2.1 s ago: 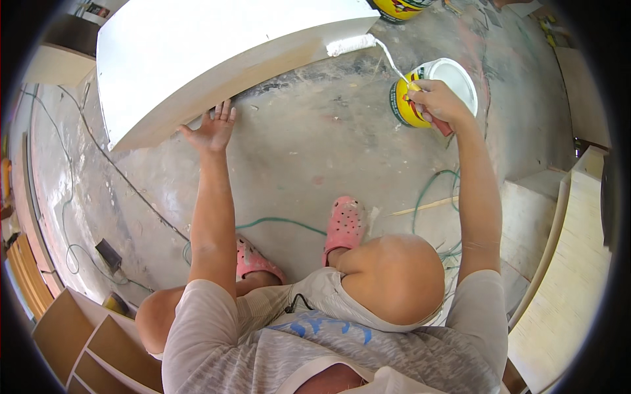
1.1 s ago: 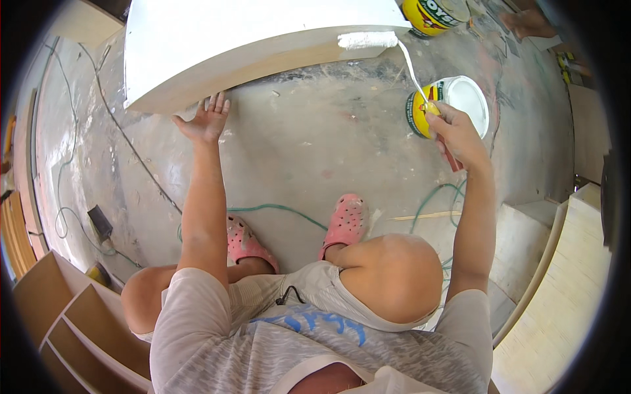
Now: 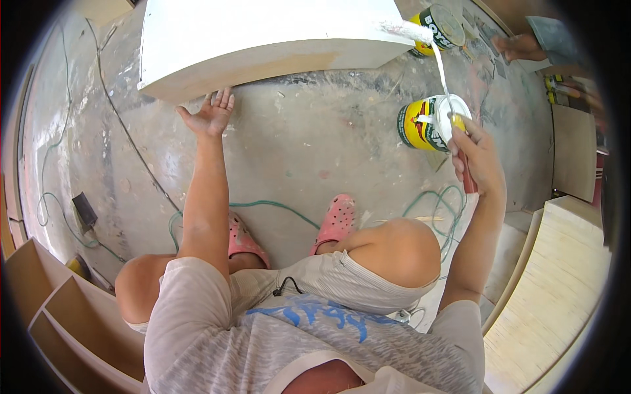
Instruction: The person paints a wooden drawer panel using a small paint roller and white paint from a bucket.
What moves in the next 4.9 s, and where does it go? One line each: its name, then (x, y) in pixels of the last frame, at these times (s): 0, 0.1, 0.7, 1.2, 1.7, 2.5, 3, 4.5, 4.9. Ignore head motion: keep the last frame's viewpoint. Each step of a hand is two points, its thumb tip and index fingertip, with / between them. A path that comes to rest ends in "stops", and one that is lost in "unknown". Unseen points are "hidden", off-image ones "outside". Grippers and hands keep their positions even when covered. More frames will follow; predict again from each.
small paint roller with red and yellow handle: (445, 87) (428, 94) (359, 91) (440, 83) (383, 76) (198, 85) (252, 78) (341, 88) (340, 83)
right hand: (453, 128)/(447, 119) (443, 139)/(438, 131) (367, 111)/(371, 119) (442, 134)/(441, 123) (403, 104)/(410, 98) (232, 102)/(245, 87) (308, 71)/(292, 53) (353, 102)/(357, 115) (354, 100)/(357, 111)

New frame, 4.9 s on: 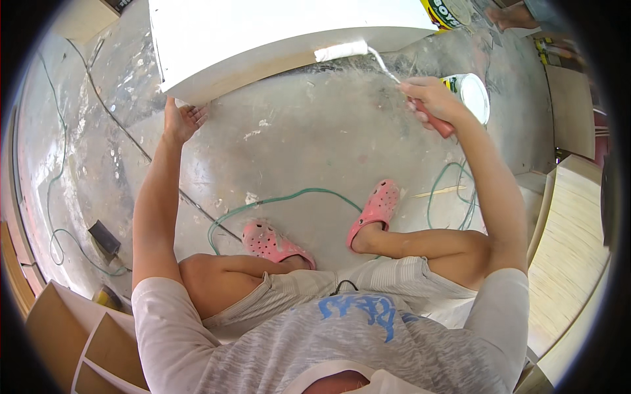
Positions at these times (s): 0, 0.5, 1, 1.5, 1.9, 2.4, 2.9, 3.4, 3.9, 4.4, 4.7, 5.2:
small paint roller with red and yellow handle: (385, 71) (365, 78) (385, 70) (328, 86) (323, 82) (318, 92) (352, 74) (355, 113) (359, 82) (382, 77) (382, 78) (404, 75)
left hand: (170, 90)/(200, 103) (173, 85)/(202, 99) (172, 84)/(204, 97) (175, 83)/(202, 94) (174, 85)/(196, 94) (183, 81)/(201, 88) (171, 83)/(187, 93) (161, 136)/(161, 143) (172, 174)/(159, 163) (194, 205)/(183, 195) (191, 209)/(179, 199) (197, 204)/(185, 195)
right hand: (402, 88)/(404, 98) (377, 92)/(379, 98) (403, 91)/(395, 92) (340, 102)/(339, 106) (350, 103)/(348, 115) (338, 108)/(334, 112) (369, 87)/(373, 97) (373, 144)/(370, 133) (360, 94)/(360, 101) (392, 92)/(388, 97) (390, 89)/(389, 99) (414, 84)/(413, 93)

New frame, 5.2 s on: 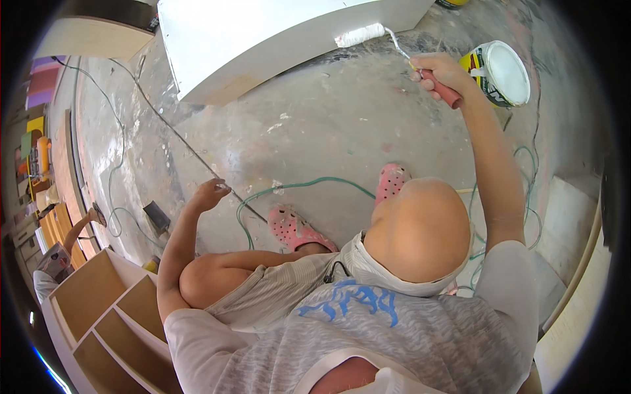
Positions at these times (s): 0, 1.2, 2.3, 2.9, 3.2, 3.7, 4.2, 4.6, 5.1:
small paint roller with red and yellow handle: (400, 51) (429, 20) (547, 85) (517, 80) (532, 84) (531, 86) (533, 78) (543, 96) (458, 63)
left hand: (229, 189)/(222, 182) (230, 149)/(219, 137) (240, 145)/(228, 130) (221, 180)/(213, 171) (221, 182)/(214, 172) (226, 186)/(220, 176) (229, 178)/(225, 170) (239, 174)/(232, 164) (215, 158)/(213, 145)
right hand: (412, 59)/(415, 69) (468, 51)/(454, 34) (587, 127)/(580, 102) (540, 84)/(535, 78) (555, 90)/(554, 87) (552, 90)/(549, 81) (557, 84)/(554, 81) (549, 146)/(552, 137) (492, 130)/(481, 127)

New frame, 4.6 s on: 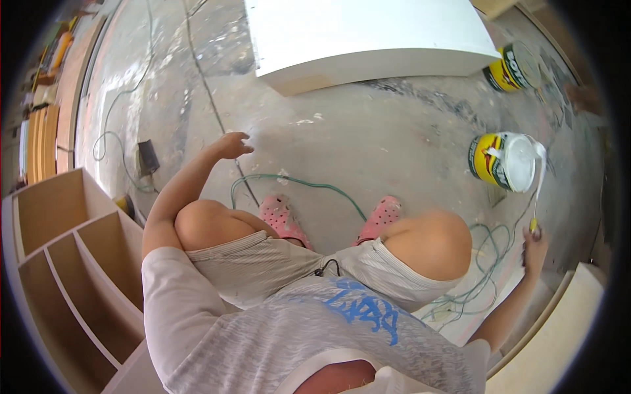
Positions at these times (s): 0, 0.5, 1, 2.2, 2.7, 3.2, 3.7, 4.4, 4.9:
small paint roller with red and yellow handle: (538, 189) (485, 140) (354, 107) (337, 110) (338, 114) (314, 118) (293, 118) (307, 123) (334, 115)
white-painted wooden drawer: (365, 32) (365, 32) (365, 32) (366, 40) (365, 36) (364, 40) (363, 35) (365, 36) (364, 44)
left hand: (252, 150)/(247, 138) (238, 126)/(241, 113) (266, 84)/(272, 71) (286, 71)/(294, 71) (286, 72)/(291, 75) (286, 71)/(292, 77) (288, 73)/(294, 79) (276, 64)/(299, 76) (272, 66)/(293, 77)
right hand: (528, 229)/(533, 223) (489, 199)/(481, 194) (367, 138)/(374, 147) (345, 134)/(351, 145) (348, 159)/(355, 162) (317, 139)/(324, 150) (303, 158)/(308, 166) (313, 142)/(322, 150) (344, 156)/(353, 161)

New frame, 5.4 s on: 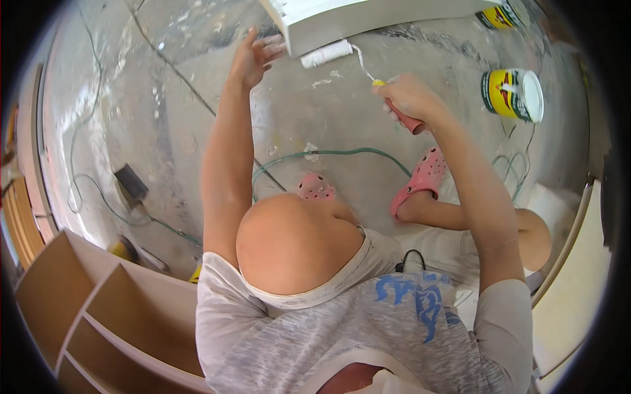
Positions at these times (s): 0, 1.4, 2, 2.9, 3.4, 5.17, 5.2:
small paint roller with red and yellow handle: (365, 70) (455, 48) (462, 46) (507, 54) (497, 71) (553, 130) (544, 138)
white-painted wooden drawer: (365, 12) outside outside outside outside (381, 9) (383, 10)
left hand: (254, 29)/(280, 38) (238, 20)/(262, 34) (231, 19)/(259, 37) (240, 21)/(251, 21) outside (290, 49)/(311, 37) (291, 50)/(311, 38)
right hand: (376, 88)/(388, 102) (471, 75)/(472, 92) (472, 65)/(478, 80) (530, 104)/(529, 84) (524, 118)/(523, 102) (520, 173)/(520, 167) (517, 177)/(516, 170)

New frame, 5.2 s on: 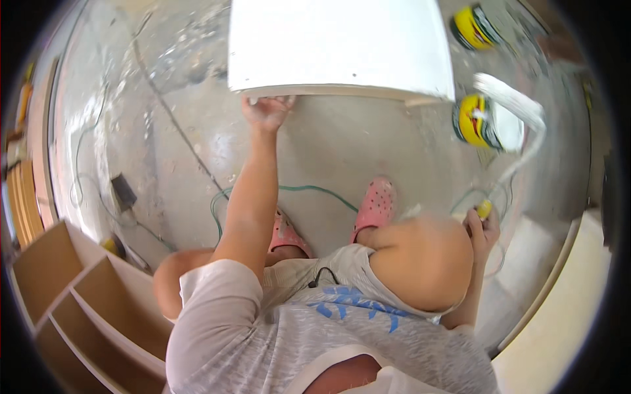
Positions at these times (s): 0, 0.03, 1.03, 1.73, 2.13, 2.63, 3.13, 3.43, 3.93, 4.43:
small paint roller with red and yellow handle: (523, 160) (510, 169) (429, 127) (434, 120) (476, 124) (454, 117) (457, 149) (446, 122) (454, 144) (458, 155)
white-painted wooden drawer: (337, 41) (339, 42) (335, 27) (342, 23) (346, 22) (346, 22) (347, 21) (348, 24) (335, 23) (337, 13)
left hand: (249, 87)/(271, 74) (248, 89)/(270, 75) (268, 85)/(291, 75) (284, 84)/(309, 77) (280, 85)/(306, 78) (285, 85)/(309, 79) (288, 84)/(311, 78) (290, 85)/(315, 79) (295, 85)/(314, 82) (241, 59)/(268, 70)
right hand: (475, 210)/(477, 203) (471, 213)/(472, 206) (440, 175)/(447, 159) (452, 163)/(451, 151) (487, 177)/(492, 165) (476, 154)/(474, 149) (477, 195)/(481, 181) (461, 164)/(463, 146) (439, 189)/(437, 192) (455, 177)/(448, 186)

